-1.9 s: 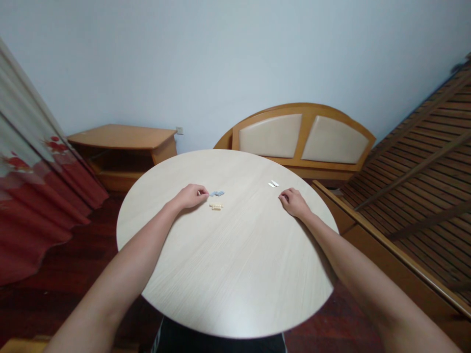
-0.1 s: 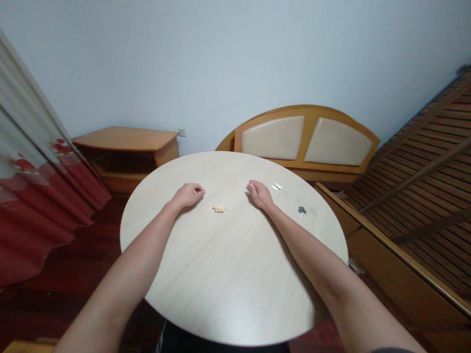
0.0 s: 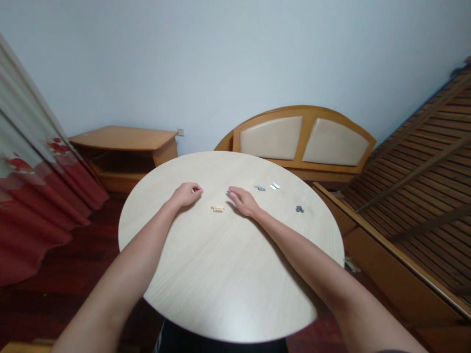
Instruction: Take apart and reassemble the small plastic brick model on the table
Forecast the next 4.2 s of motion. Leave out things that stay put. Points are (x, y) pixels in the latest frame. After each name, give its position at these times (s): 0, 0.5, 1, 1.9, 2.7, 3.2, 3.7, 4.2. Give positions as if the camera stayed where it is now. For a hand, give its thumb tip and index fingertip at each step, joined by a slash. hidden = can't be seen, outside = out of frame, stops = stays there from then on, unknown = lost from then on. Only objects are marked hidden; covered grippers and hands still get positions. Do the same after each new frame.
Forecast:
left hand: (201, 192)/(202, 194) (204, 195)/(204, 197) (211, 195)/(212, 197) (223, 203)/(218, 193) (223, 205)/(217, 210) (213, 218)/(206, 224) (211, 216)/(204, 223) (215, 200)/(210, 207)
right hand: (231, 194)/(227, 191) (235, 203)/(230, 203) (269, 197)/(265, 195) (229, 200)/(231, 191) (226, 204)/(229, 206) (235, 216)/(241, 218) (286, 208)/(295, 196) unknown

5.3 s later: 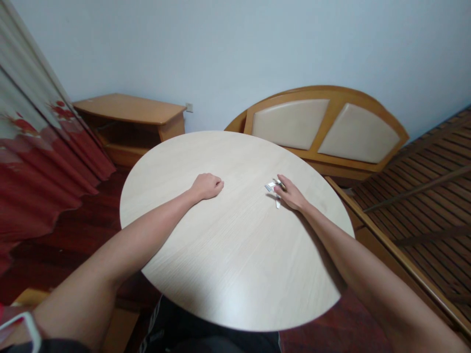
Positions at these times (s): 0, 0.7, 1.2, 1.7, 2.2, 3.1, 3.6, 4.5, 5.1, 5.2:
light blue-grey plastic bricks: (269, 189) (256, 189) (245, 188) (249, 190) (242, 186) (207, 172) (189, 166) stops
tan plastic bricks: hidden hidden (257, 190) (257, 187) (247, 187) (213, 173) (197, 165) stops
white plastic bricks: (274, 184) (261, 189) (251, 193) (250, 193) (239, 189) (181, 166) (188, 169) (184, 167) stops
dark grey plastic bricks: hidden (271, 182) (250, 182) hidden hidden hidden (190, 163) stops
left hand: (222, 183)/(216, 191) (223, 182)/(217, 190) (247, 203)/(244, 177) (256, 196)/(256, 180) (224, 177)/(228, 175) (175, 149)/(182, 154) (184, 154)/(187, 161) (231, 185)/(225, 191) stops
right hand: (273, 189)/(274, 178) (238, 178)/(237, 180) (265, 174)/(259, 176) (266, 170)/(253, 172) (231, 191)/(237, 175) (182, 159)/(183, 165) (202, 175)/(202, 169) (244, 187)/(247, 192) stops

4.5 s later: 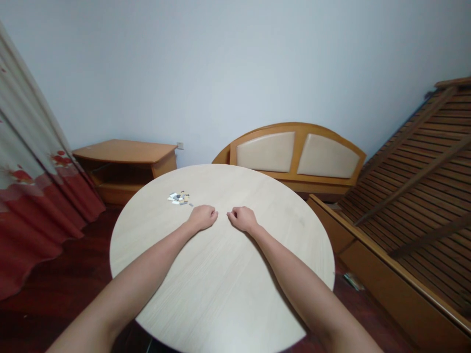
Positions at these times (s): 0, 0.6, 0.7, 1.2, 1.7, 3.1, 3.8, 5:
small flat grey brick: (191, 204) (191, 204) (191, 204) hidden hidden hidden (220, 209) (218, 209)
left hand: (217, 212)/(212, 218) (216, 213)/(212, 218) (215, 213)/(212, 218) (208, 200)/(204, 199) (201, 197)/(193, 191) (218, 210)/(220, 204) (216, 210)/(219, 210) (217, 209)/(216, 210)
right hand: (229, 212)/(233, 217) (229, 214)/(233, 219) (229, 214)/(233, 219) (229, 212)/(233, 218) (228, 213)/(232, 218) (227, 210)/(223, 204) (225, 211)/(223, 207) (223, 210)/(220, 208)

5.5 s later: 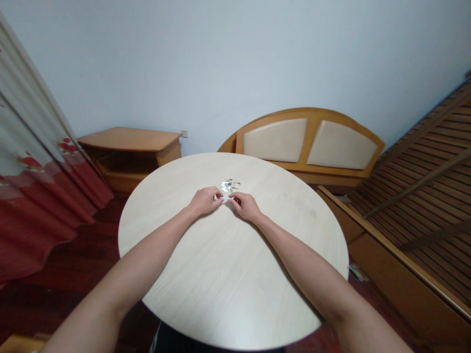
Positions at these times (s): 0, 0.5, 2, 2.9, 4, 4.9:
left hand: (222, 199)/(221, 199) (222, 199)/(223, 199) (221, 199)/(222, 201) (214, 201)/(213, 202) (216, 200)/(218, 200) (229, 201)/(230, 196)
right hand: (229, 200)/(227, 200) (230, 201)/(227, 200) (229, 200)/(228, 202) (237, 197)/(234, 192) (243, 197)/(242, 197) (230, 197)/(228, 194)

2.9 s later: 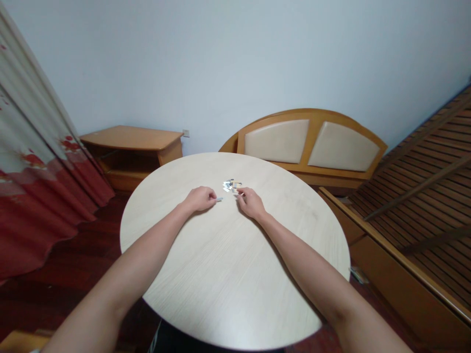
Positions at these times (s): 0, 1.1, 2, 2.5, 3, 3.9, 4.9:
left hand: (215, 201)/(215, 201) (218, 200)/(220, 199) (230, 201)/(232, 195) (230, 199)/(230, 198) stops
right hand: (239, 197)/(235, 191) (244, 197)/(243, 196) (231, 197)/(229, 194) (231, 198)/(230, 200) (232, 198)/(232, 204) (230, 198)/(229, 199) (236, 197)/(234, 198)

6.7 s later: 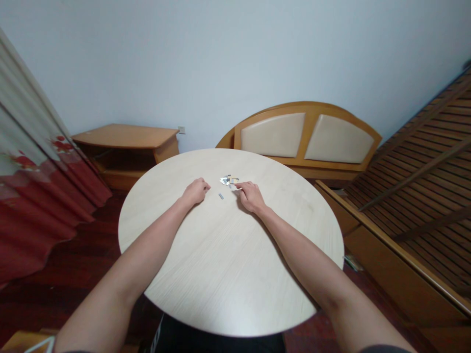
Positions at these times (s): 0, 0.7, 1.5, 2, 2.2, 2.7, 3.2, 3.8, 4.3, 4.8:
white plastic bricks: hidden (226, 194) (225, 193) (225, 193) (226, 193) (226, 196) (223, 201) (221, 205) stops
left hand: (206, 190)/(210, 191) (221, 194)/(224, 189) (222, 195)/(225, 192) (223, 195)/(225, 192) (222, 195)/(224, 192) (223, 192)/(222, 195) (221, 200)/(222, 201) (221, 202)/(224, 200) (223, 206)/(225, 199) (222, 198)/(226, 196)
right hand: (242, 192)/(234, 187) (224, 199)/(222, 193) (228, 195)/(226, 191) (228, 194)/(226, 193) (228, 194)/(226, 193) (229, 193)/(227, 195) (236, 187)/(232, 191) (242, 187)/(239, 188) (244, 197)/(238, 196) (239, 191)/(234, 182)

